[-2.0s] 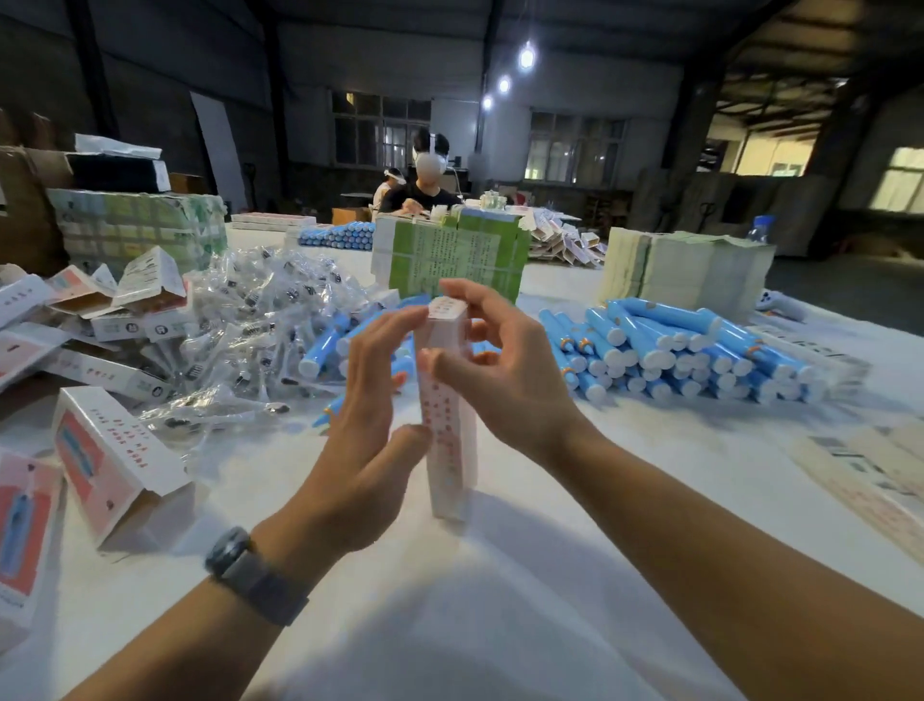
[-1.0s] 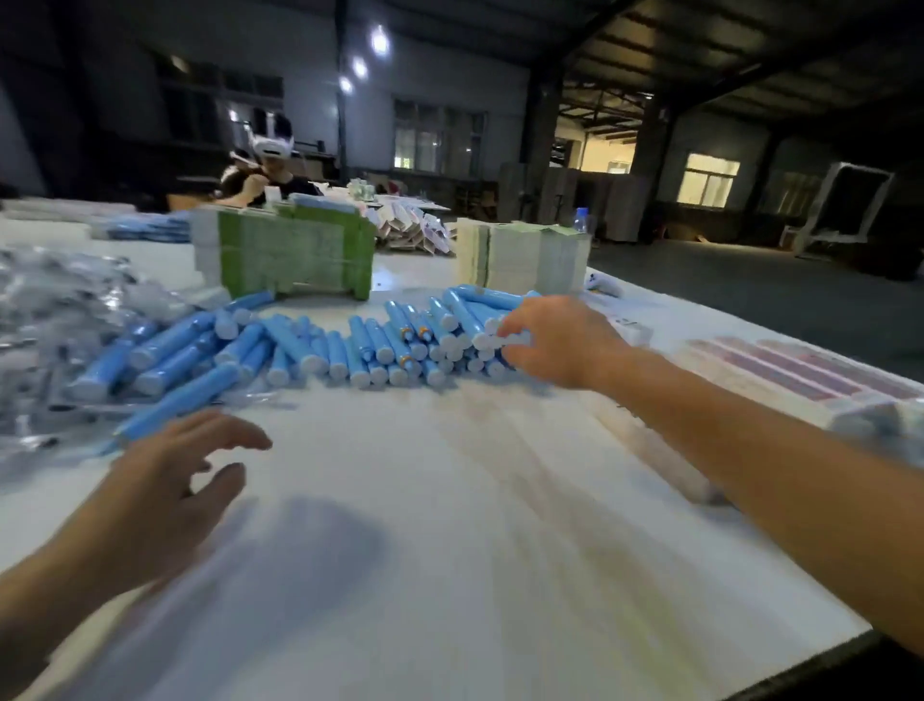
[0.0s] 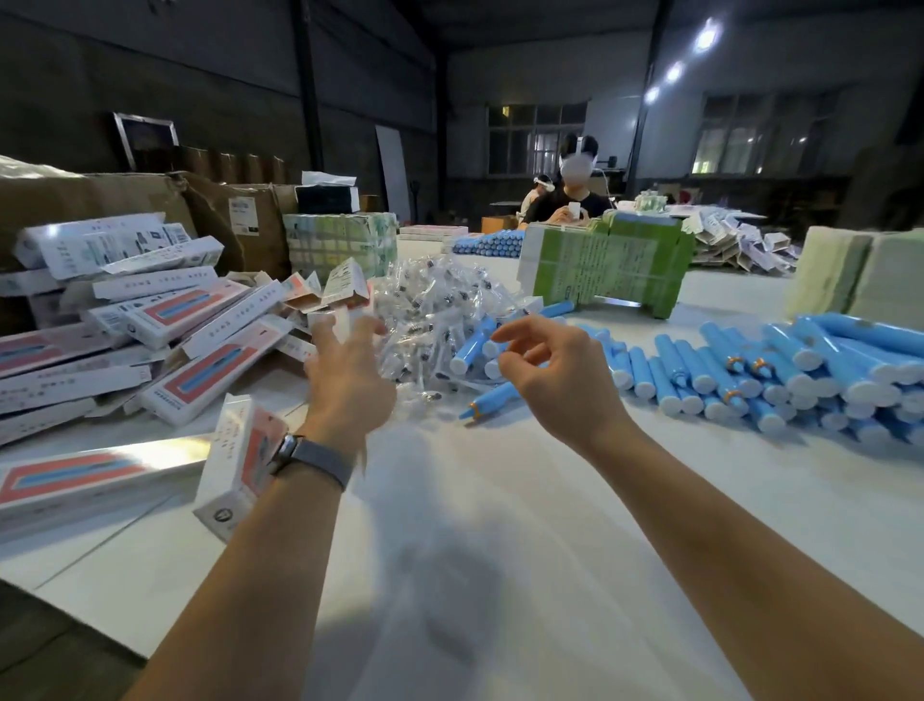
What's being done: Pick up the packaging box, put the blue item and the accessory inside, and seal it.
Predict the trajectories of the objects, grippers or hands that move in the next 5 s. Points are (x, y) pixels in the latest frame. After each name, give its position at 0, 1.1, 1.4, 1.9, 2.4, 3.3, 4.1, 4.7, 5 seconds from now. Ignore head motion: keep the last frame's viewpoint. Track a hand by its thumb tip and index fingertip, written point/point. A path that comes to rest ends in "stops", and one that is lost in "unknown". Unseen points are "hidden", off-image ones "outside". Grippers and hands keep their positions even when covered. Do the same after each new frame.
white and pink toothbrush box: (346, 379) (476, 392) (493, 391) (473, 391) (498, 391) (500, 388) (504, 396) (491, 399) (502, 410)
blue electric toothbrush handle: (492, 402) (492, 402) (520, 372) (574, 314) (548, 249) hidden hidden hidden hidden
wrapped toothbrush head: hidden hidden hidden (595, 427) (595, 427) (588, 440) (536, 276) hidden hidden
left hand: (355, 385)/(383, 327) (517, 363)/(473, 355) (533, 381)/(488, 360) (496, 353)/(467, 352) (528, 358)/(485, 363) (526, 371)/(482, 366) (533, 367)/(481, 372) (516, 352)/(475, 331) (511, 354)/(483, 296)
right hand: (502, 357)/(489, 340) (547, 407)/(533, 382) (518, 390)/(499, 377) (564, 293)/(574, 294) (525, 257)/(563, 194) (574, 436)/(554, 427) (524, 259)/(542, 247) (526, 312)/(535, 275) (526, 316)/(531, 285)

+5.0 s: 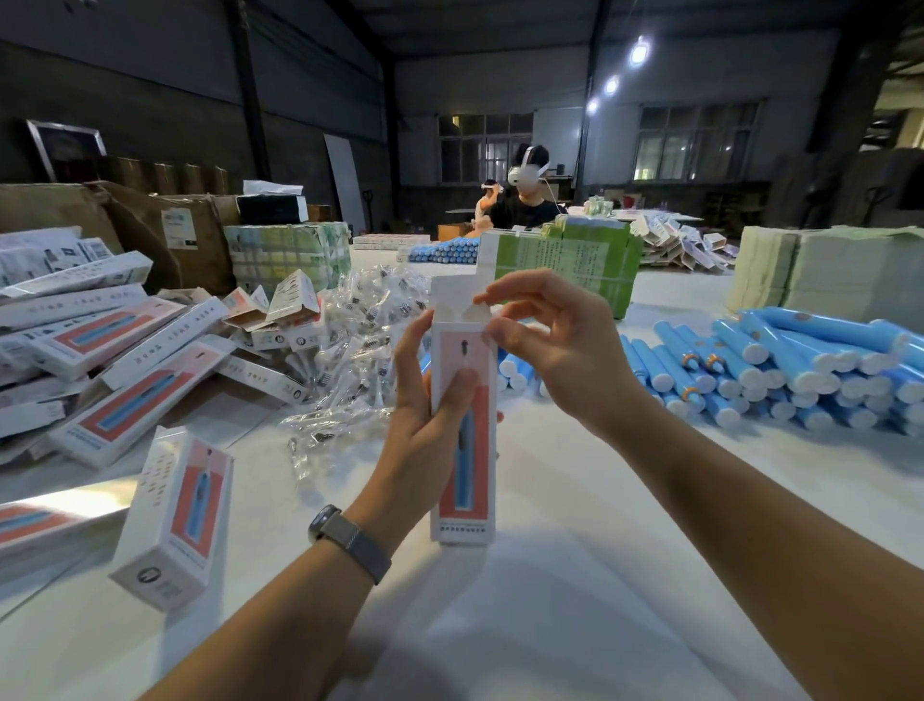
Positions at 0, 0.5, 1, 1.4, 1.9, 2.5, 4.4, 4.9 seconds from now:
white and pink toothbrush box: (465, 426) (461, 439) (457, 446) (460, 449) (457, 449) (451, 452) (666, 460) outside
left hand: (472, 366)/(438, 306) (426, 352)/(441, 339) (423, 357)/(428, 338) (427, 354)/(441, 336) (445, 352)/(443, 340) (449, 358)/(449, 317) (541, 439)/(511, 360) unknown
right hand: (485, 325)/(488, 293) (486, 341)/(502, 313) (489, 343)/(477, 305) (462, 353)/(458, 314) (464, 342)/(457, 337) (466, 336)/(473, 341) (557, 408)/(608, 304) unknown

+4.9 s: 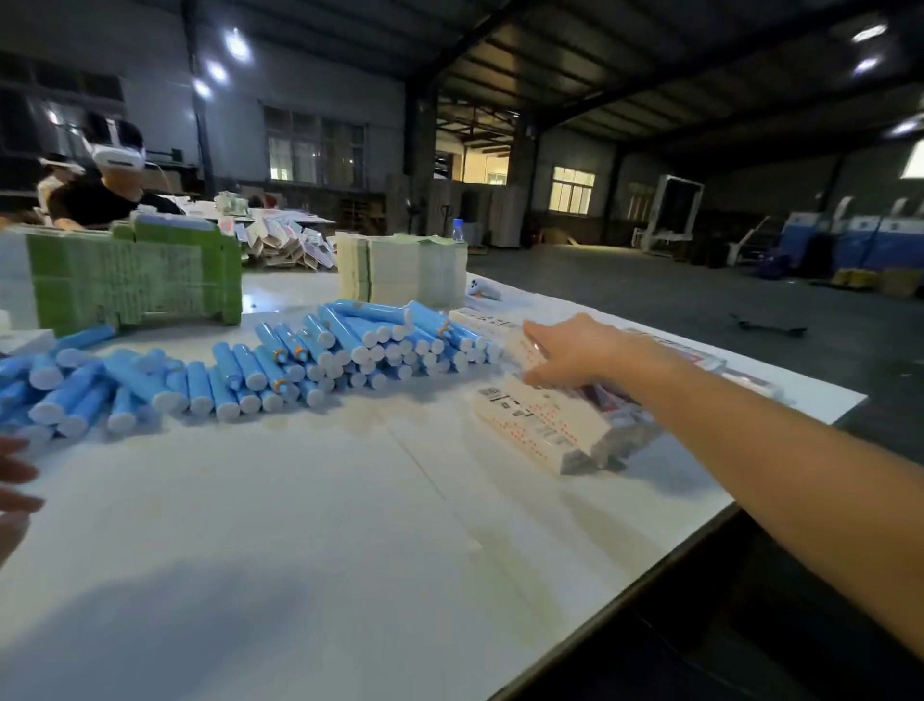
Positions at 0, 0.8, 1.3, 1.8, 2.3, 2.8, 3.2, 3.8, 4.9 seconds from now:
white and pink toothbrush box: (332, 434) (555, 399) hidden hidden hidden hidden hidden hidden hidden
blue electric toothbrush handle: hidden hidden hidden hidden hidden hidden (30, 367) (57, 217) outside

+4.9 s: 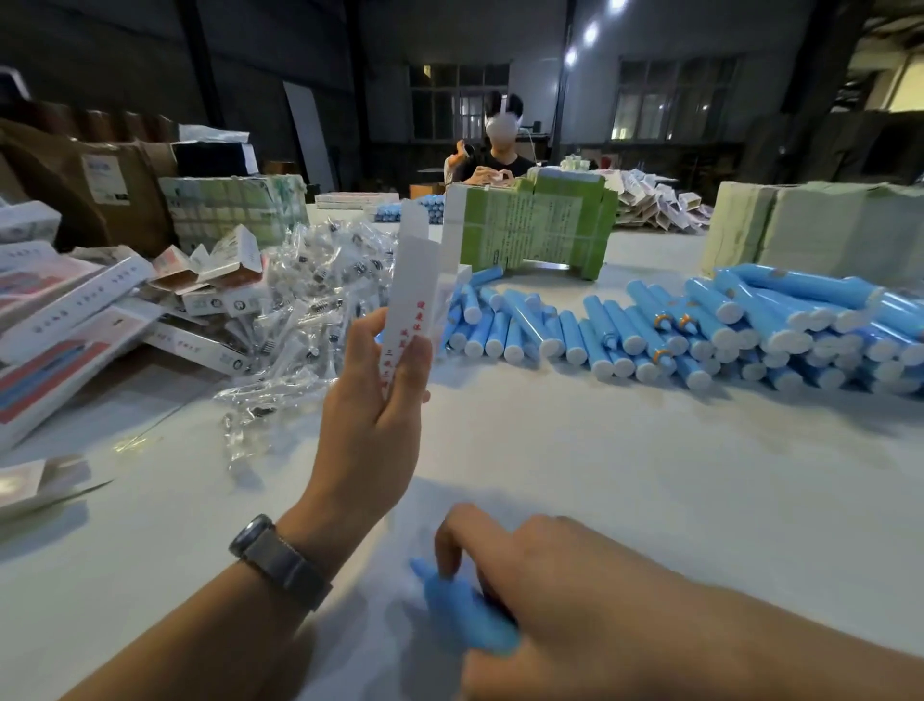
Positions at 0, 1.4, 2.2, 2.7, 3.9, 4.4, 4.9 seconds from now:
white and pink toothbrush box: (409, 340) (431, 381) (370, 367) (247, 300) (379, 359) (396, 386) (396, 408)
blue electric toothbrush handle: (469, 611) (539, 166) (376, 259) hidden hidden hidden hidden
left hand: (419, 334)/(420, 318) (441, 390)/(459, 347) (403, 357)/(394, 305) (301, 317)/(253, 282) (425, 377)/(383, 305) (437, 367)/(427, 293) (394, 351)/(402, 288)
right hand: (436, 646)/(437, 565) (531, 144)/(584, 93) (407, 270)/(394, 263) (337, 397)/(336, 401) (430, 273)/(412, 229) (388, 253)/(396, 283) (413, 314)/(408, 239)

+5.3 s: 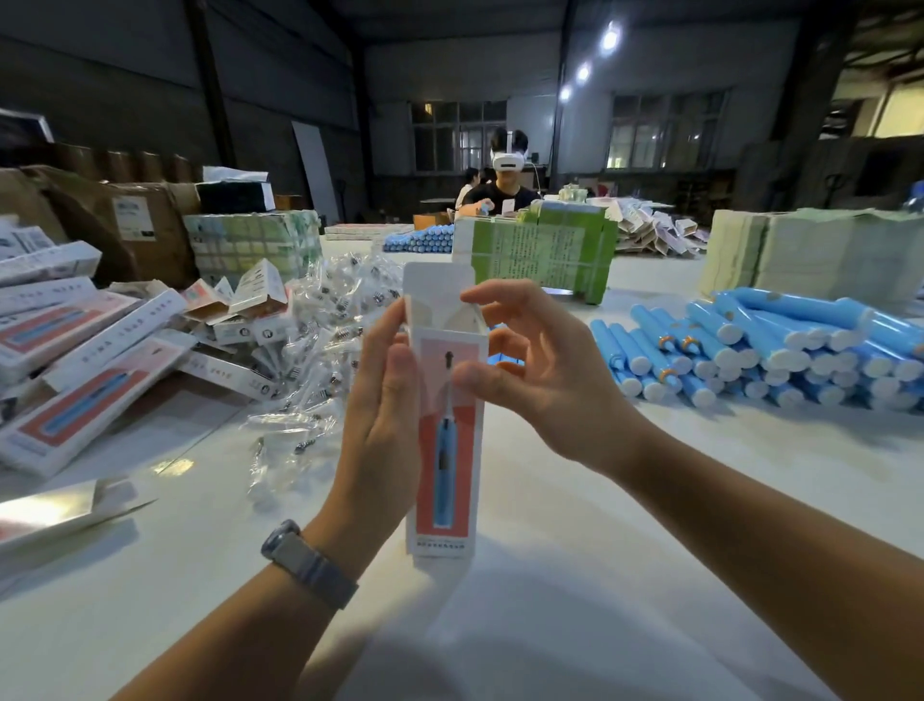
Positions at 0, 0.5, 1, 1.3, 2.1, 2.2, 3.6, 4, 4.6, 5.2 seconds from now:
white and pink toothbrush box: (445, 434) (485, 437) (508, 442) (500, 448) (492, 460) (493, 460) (603, 431) outside outside hidden
left hand: (408, 336)/(422, 290) (448, 360)/(449, 319) (458, 363)/(465, 323) (455, 366)/(457, 320) (471, 377)/(469, 310) (471, 375)/(472, 310) (478, 381)/(460, 304) unknown
right hand: (452, 367)/(456, 299) (463, 355)/(501, 306) (477, 335)/(514, 248) (484, 350)/(491, 330) (493, 320)/(493, 317) (499, 324)/(493, 325) (496, 373)/(533, 272) outside (691, 372)/(703, 378) (356, 403)/(347, 378)

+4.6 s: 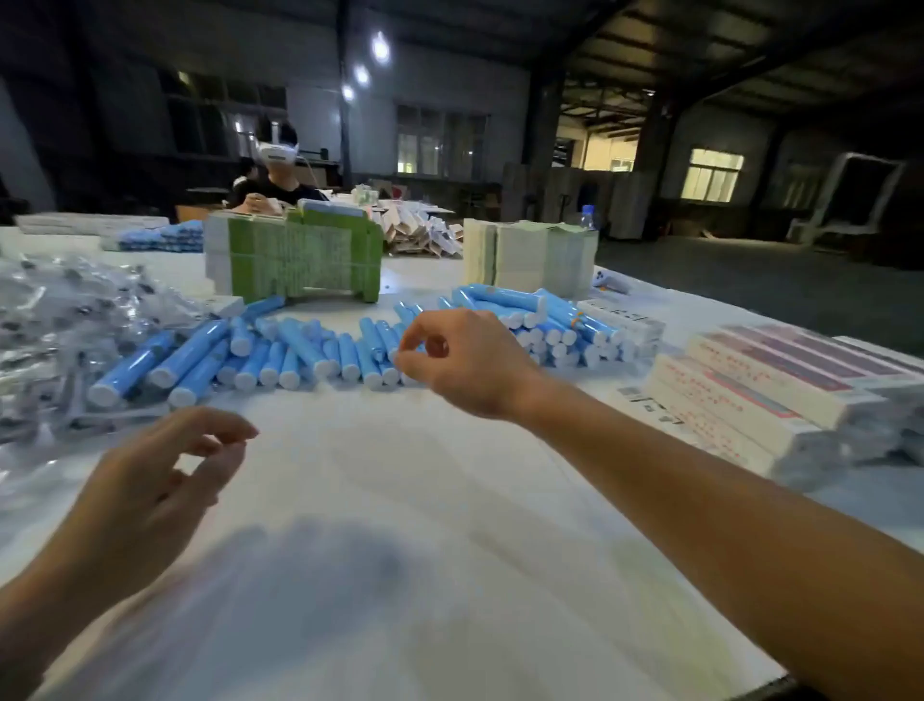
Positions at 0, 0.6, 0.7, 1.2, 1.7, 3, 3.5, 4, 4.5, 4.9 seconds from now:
blue electric toothbrush handle: hidden hidden hidden hidden hidden (193, 215) (87, 236) (66, 292) hidden hidden
left hand: (229, 448)/(247, 435) outside outside outside (149, 368)/(29, 361) (51, 356)/outside (100, 362)/(10, 363) (90, 357)/(5, 364) outside outside
right hand: (396, 356)/(403, 359) outside outside (15, 437)/outside (215, 336)/(198, 323) (162, 207)/(190, 181) (47, 305)/(103, 139) (38, 304)/(64, 181) (51, 454)/(45, 409) (119, 425)/(77, 389)

